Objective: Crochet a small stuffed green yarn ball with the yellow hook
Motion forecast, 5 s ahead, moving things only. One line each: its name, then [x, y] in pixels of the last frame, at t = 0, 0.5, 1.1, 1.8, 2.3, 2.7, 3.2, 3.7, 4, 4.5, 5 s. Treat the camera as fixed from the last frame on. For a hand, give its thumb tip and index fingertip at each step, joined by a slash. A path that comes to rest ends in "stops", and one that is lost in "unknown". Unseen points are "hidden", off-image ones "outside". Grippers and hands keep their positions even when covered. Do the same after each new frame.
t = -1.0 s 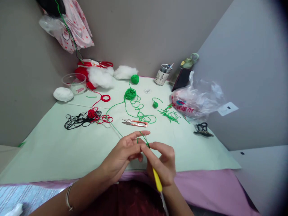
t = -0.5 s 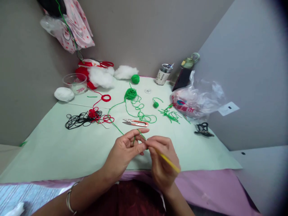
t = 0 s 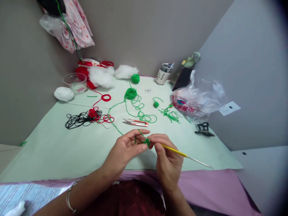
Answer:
yellow crochet hook: [176, 151] [176, 142] [184, 153] [184, 151] [176, 148] [170, 148] [166, 146] [168, 150] [168, 152] [168, 152] [172, 149]
left hand: [150, 144]/[150, 132] [146, 142]/[147, 131] [147, 144]/[148, 131] [147, 144]/[146, 132] [147, 143]/[146, 131] [149, 144]/[148, 132] [147, 139]/[148, 130] [147, 139]/[148, 129] [146, 137]/[148, 128] [148, 139]/[148, 128] [146, 137]/[148, 129]
right hand: [155, 141]/[149, 141] [162, 139]/[156, 142] [164, 146]/[156, 147] [164, 145]/[156, 146] [159, 142]/[152, 142] [148, 142]/[149, 142] [147, 140]/[150, 140] [148, 142]/[151, 143] [147, 142]/[151, 144] [149, 142]/[151, 143] [154, 141]/[152, 140]

